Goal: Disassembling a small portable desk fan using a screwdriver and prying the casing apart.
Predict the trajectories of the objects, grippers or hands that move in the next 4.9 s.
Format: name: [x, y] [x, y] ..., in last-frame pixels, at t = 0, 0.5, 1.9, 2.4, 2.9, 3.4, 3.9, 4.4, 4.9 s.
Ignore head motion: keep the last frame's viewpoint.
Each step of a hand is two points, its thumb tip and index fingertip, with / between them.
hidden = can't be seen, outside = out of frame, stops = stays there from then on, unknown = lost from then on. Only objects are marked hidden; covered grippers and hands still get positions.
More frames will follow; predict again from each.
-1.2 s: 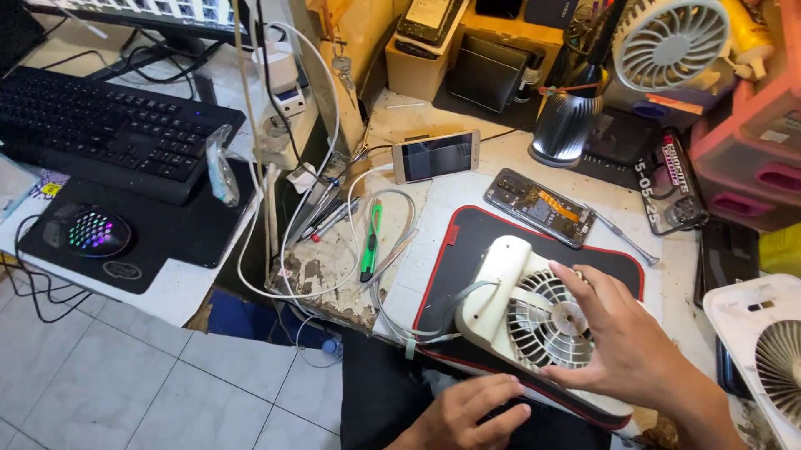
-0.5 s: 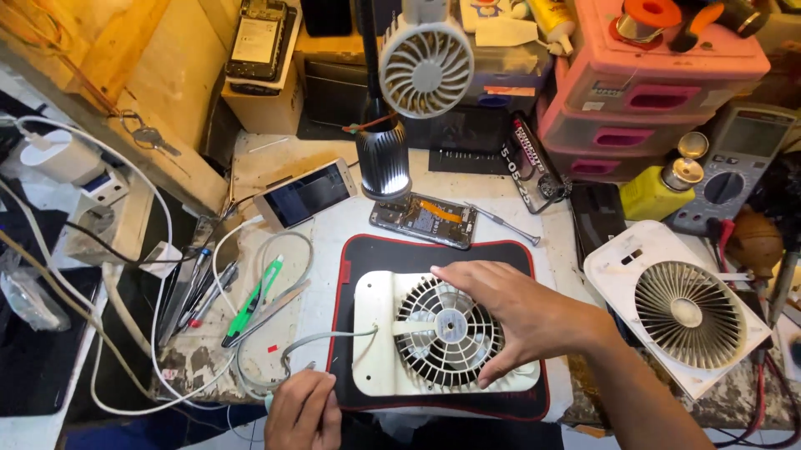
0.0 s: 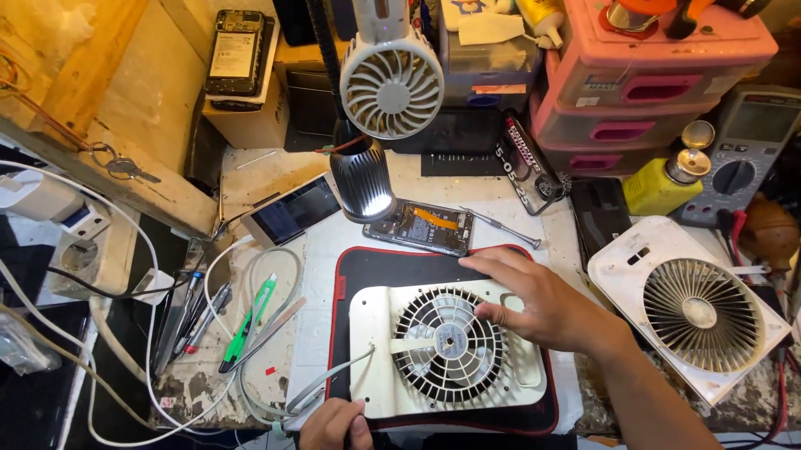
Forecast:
metal tweezers: [275, 326] [275, 326] [275, 326] [275, 326] [275, 326] [276, 339] [209, 443] [413, 440] [423, 413]
left hand: [357, 412]/[358, 400] [361, 414]/[362, 400] [369, 425]/[357, 400] [366, 418]/[352, 399] [225, 413]/[216, 408] [256, 363]/[252, 356] [224, 443]/[198, 423] [429, 419]/[425, 405] [440, 397]/[435, 382]
right hand: [477, 310]/[460, 262] [488, 281]/[477, 255] [503, 279]/[501, 277] [499, 290]/[495, 284] [512, 288]/[510, 285] [494, 291]/[492, 276] [487, 409]/[452, 280] [473, 422]/[457, 289] [478, 420]/[456, 292]

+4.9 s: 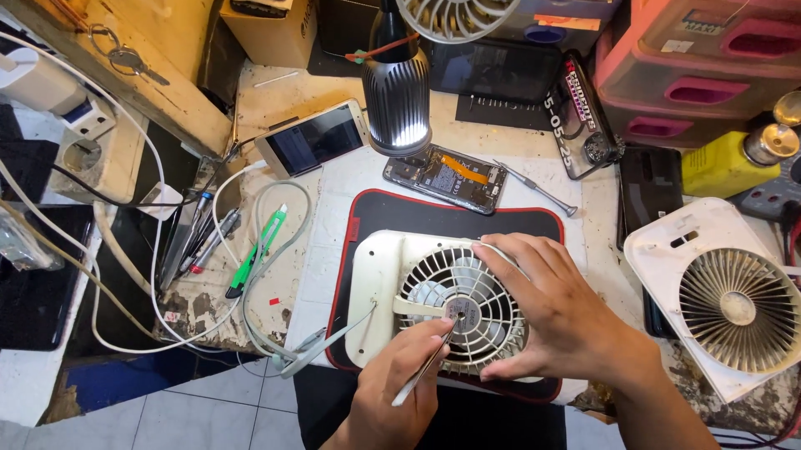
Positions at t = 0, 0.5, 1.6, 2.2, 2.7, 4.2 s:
metal tweezers: [423, 368] [440, 345] hidden [485, 291] [483, 287] [498, 282]
left hand: [443, 355]/[440, 340] [441, 333]/[449, 324] [455, 304]/[466, 312] [453, 305]/[464, 311] [468, 302]/[475, 298] [209, 262]/[196, 266]
right hand: [477, 382]/[475, 250] [477, 379]/[470, 247] [472, 319]/[461, 281] [535, 253]/[510, 240] [546, 205]/[551, 199] [483, 300]/[475, 294]

